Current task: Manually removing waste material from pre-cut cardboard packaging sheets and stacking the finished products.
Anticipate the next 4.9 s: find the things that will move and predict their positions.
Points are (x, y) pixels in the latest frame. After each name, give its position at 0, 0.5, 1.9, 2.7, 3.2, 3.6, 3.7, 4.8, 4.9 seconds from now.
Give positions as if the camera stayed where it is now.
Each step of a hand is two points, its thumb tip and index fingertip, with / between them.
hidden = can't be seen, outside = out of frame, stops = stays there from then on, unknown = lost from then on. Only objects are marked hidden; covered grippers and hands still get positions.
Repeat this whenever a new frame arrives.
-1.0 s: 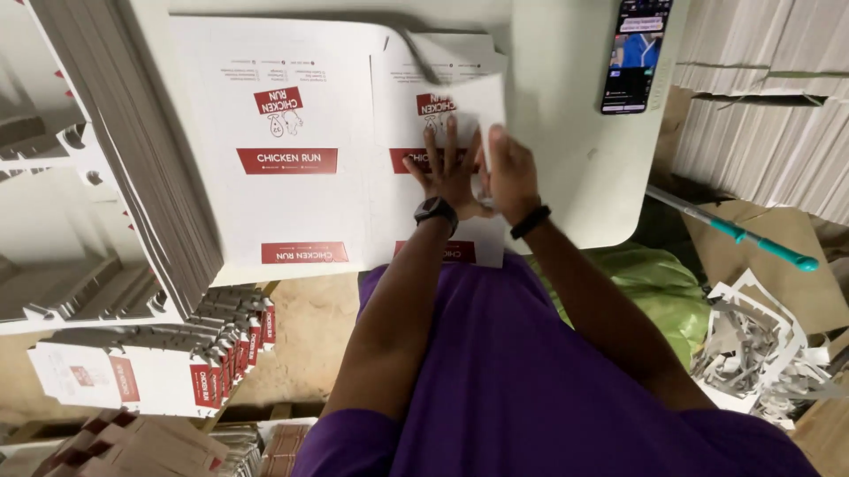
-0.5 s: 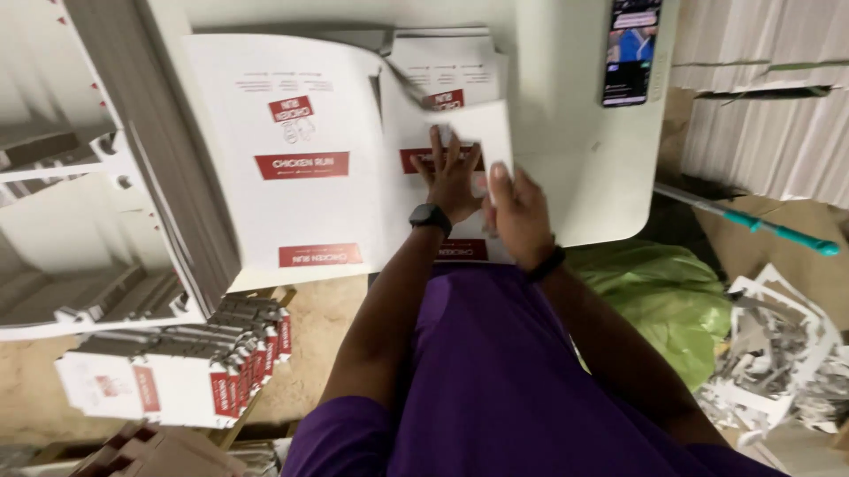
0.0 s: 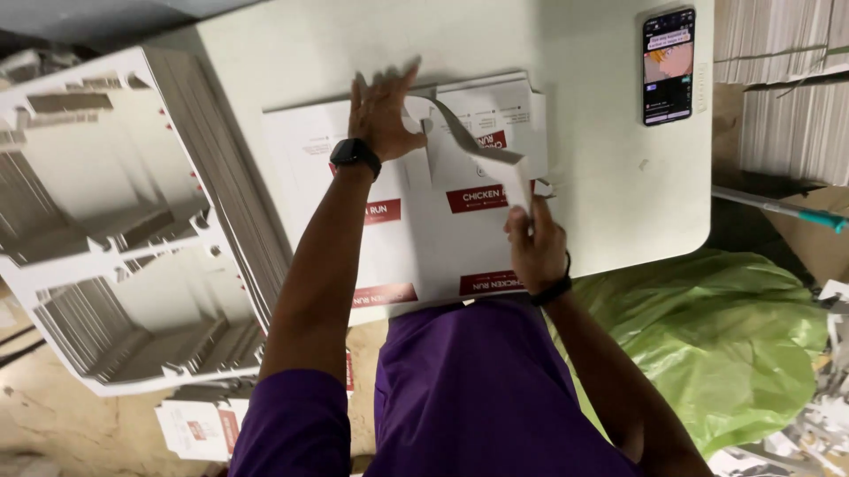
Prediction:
white die-cut cardboard sheet with red Chicken Run print: (391, 205) (402, 187) (345, 252) (390, 205) (408, 207) (419, 222) (417, 228) stops
left hand: (426, 131)/(418, 61) (440, 120)/(421, 96) (403, 281)/(401, 299) (420, 273)/(413, 276) (490, 291)/(487, 290) (486, 295)/(477, 292) (487, 297)/(479, 294) (497, 302)/(492, 310) (501, 300)/(491, 311)
right hand: (522, 206)/(517, 209) (498, 185)/(499, 199) (435, 211)/(461, 235) (474, 250)/(491, 265) (506, 247)/(500, 216) (518, 272)/(505, 232) (514, 281)/(495, 238) (504, 286)/(478, 241) (521, 263)/(519, 246)

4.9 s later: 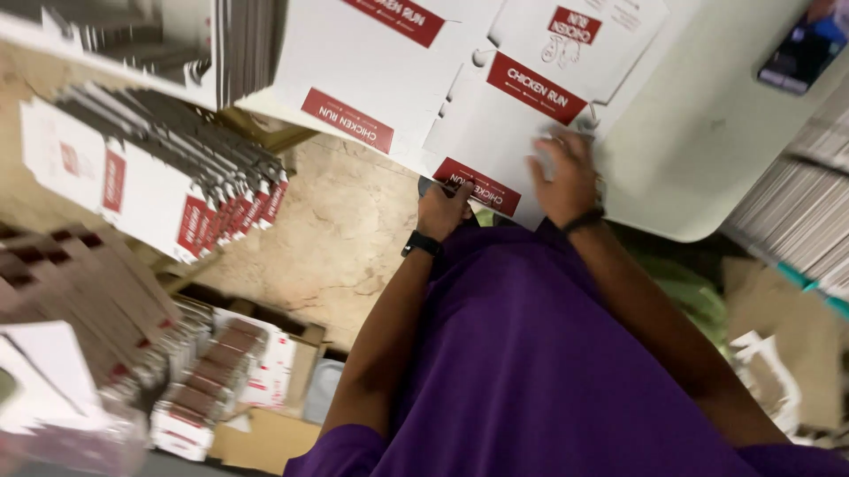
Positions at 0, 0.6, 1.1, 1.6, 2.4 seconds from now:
white die-cut cardboard sheet with red Chicken Run print: (435, 53) (434, 35) (428, 21) (440, 27) (451, 26)
left hand: (483, 185)/(462, 197) (494, 195)/(562, 142) (495, 189)/(562, 141) (500, 193)/(568, 142) (506, 191)/(565, 137)
right hand: (524, 159)/(535, 138) (537, 205)/(502, 206) (511, 202)/(484, 203) (520, 205)/(487, 227) (508, 194)/(494, 216)

